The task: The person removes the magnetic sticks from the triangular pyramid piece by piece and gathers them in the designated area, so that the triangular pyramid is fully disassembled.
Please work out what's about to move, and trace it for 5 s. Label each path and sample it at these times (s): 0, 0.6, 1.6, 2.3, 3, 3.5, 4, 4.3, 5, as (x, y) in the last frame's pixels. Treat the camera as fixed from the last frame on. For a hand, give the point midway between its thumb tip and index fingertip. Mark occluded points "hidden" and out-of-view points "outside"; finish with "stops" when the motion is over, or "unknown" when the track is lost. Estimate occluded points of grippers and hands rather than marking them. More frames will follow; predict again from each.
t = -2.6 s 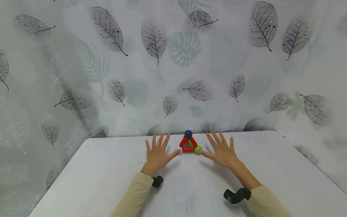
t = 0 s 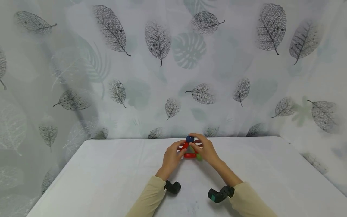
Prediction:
dark blue magnetic ball: (190, 139) (190, 139) (191, 138) (191, 138) (190, 139) (196, 136) (203, 137) (207, 140) (208, 148)
white magnetic ball: (180, 155) (180, 155) (180, 155) (180, 155) (180, 154) (179, 154) (177, 153) (177, 152) (175, 150)
red magnetic stick: (185, 146) (184, 146) (174, 145) (172, 150) (174, 151) (173, 148) (171, 145) stops
left hand: (188, 146) (186, 145) (175, 143) (173, 148) (184, 152) (184, 153) (182, 152) (182, 152) (178, 149)
right hand: (191, 140) (191, 139) (192, 139) (192, 139) (191, 139) (196, 136) (204, 137) (208, 140) (210, 147)

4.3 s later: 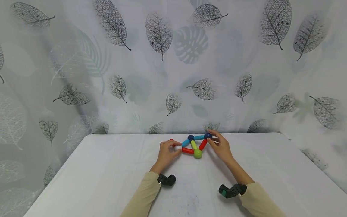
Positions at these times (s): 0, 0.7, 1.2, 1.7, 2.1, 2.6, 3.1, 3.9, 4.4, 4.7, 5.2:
dark blue magnetic ball: (208, 136) (209, 144) (205, 147) (199, 148) (193, 149) stops
dark blue magnetic ball: (191, 138) (190, 137) (188, 138) (183, 138) (178, 139) stops
white magnetic ball: (178, 148) (175, 146) (172, 144) (165, 144) (160, 144) stops
lime green magnetic ball: (197, 154) (194, 154) (188, 155) (181, 155) (176, 152) (176, 153) (176, 153) (176, 154) hidden hidden hidden
red magnetic stick: (172, 141) (172, 139) (169, 137) (165, 136) (160, 137) stops
red magnetic stick: (203, 145) (202, 148) (197, 150) (190, 151) (184, 151) stops
red magnetic stick: (188, 151) (185, 150) (180, 150) (173, 148) hidden hidden hidden hidden (164, 147) stops
light blue magnetic stick: (185, 143) (183, 142) (180, 141) (176, 142) (169, 140) stops
light blue magnetic stick: (199, 137) (200, 141) (197, 143) (190, 143) (185, 143) stops
lime green magnetic stick: (194, 145) (192, 145) (188, 145) (182, 146) hidden hidden hidden hidden hidden hidden hidden
left hand: (182, 147) (179, 145) (178, 143) (182, 143) (187, 149) (187, 152) (187, 152) (188, 154) (188, 146) stops
right hand: (209, 136) (210, 143) (206, 147) (199, 148) (193, 149) stops

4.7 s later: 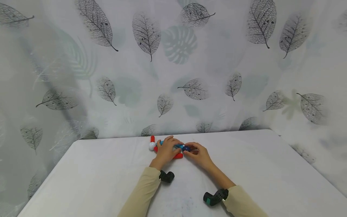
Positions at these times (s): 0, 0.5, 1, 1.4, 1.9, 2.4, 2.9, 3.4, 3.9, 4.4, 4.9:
dark blue magnetic ball: (186, 149) (186, 149) (187, 149) (188, 151) (186, 152) (179, 159) (177, 163) stops
red magnetic stick: (156, 149) (156, 149) (158, 151) (159, 152) (161, 153) (162, 152) (165, 152) stops
left hand: (184, 147) (183, 146) (179, 144) (175, 151) (171, 155) (171, 156) (174, 155) stops
right hand: (186, 149) (187, 149) (187, 149) (188, 150) (185, 151) (179, 159) (178, 163) (179, 159) (183, 153) stops

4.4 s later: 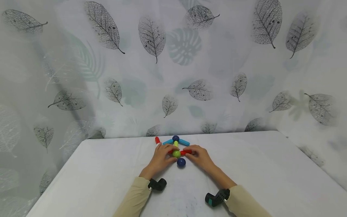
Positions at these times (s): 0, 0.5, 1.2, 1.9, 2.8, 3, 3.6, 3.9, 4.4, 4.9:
red magnetic stick: (185, 153) (187, 153) (190, 153) (193, 159) (193, 162) (192, 163) (194, 164) stops
left hand: (179, 155) (179, 155) (179, 155) (179, 155) (184, 160) (184, 163) (182, 166) (182, 166) (182, 165) (182, 158)
right hand: (186, 153) (186, 153) (190, 153) (193, 159) (193, 162) (193, 162) (194, 164) (194, 164) (194, 165) (194, 162)

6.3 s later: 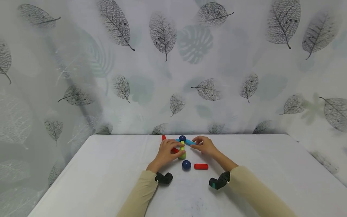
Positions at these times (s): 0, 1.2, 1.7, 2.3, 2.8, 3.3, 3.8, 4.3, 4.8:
dark blue magnetic ball: (182, 139) (182, 139) (182, 139) (182, 139) (182, 139) (184, 139) (191, 144) stops
white magnetic ball: hidden hidden hidden hidden hidden (167, 139) (175, 135) stops
lime green magnetic ball: (182, 156) (182, 156) (182, 156) (182, 155) (179, 153) (177, 152) (174, 150) stops
red magnetic stick: (164, 137) (164, 137) (164, 137) (164, 138) (164, 136) (168, 134) (183, 132) stops
red magnetic stick: (175, 150) (175, 150) (175, 150) (175, 151) (174, 150) (173, 148) (175, 140) stops
light blue magnetic stick: (190, 143) (195, 146) (199, 151) (201, 158) stops
right hand: (194, 144) (199, 147) (202, 153) (203, 159) (204, 155) (203, 151) (200, 146) (191, 145) (189, 146)

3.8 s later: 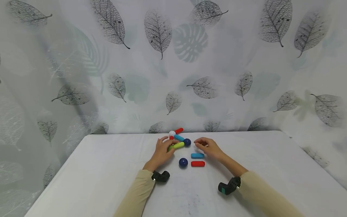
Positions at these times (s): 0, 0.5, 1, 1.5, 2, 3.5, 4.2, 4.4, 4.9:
dark blue magnetic ball: (187, 142) (186, 144) (185, 144) (185, 144) (186, 144) (184, 148) (182, 151) stops
white magnetic ball: (172, 134) (172, 134) (172, 134) (172, 134) (173, 133) (168, 133) (164, 133) stops
red magnetic stick: (179, 131) (180, 132) (180, 132) (180, 132) (180, 132) (174, 130) (170, 130) stops
light blue magnetic stick: (179, 138) (179, 139) (179, 139) (179, 139) (179, 140) (176, 138) (171, 138) stops
lime green magnetic stick: (178, 145) (177, 146) (177, 146) (176, 148) (176, 149) (174, 146) (168, 145) stops
right hand: (196, 144) (188, 143) (186, 144) (186, 143) (186, 143) (185, 146) stops

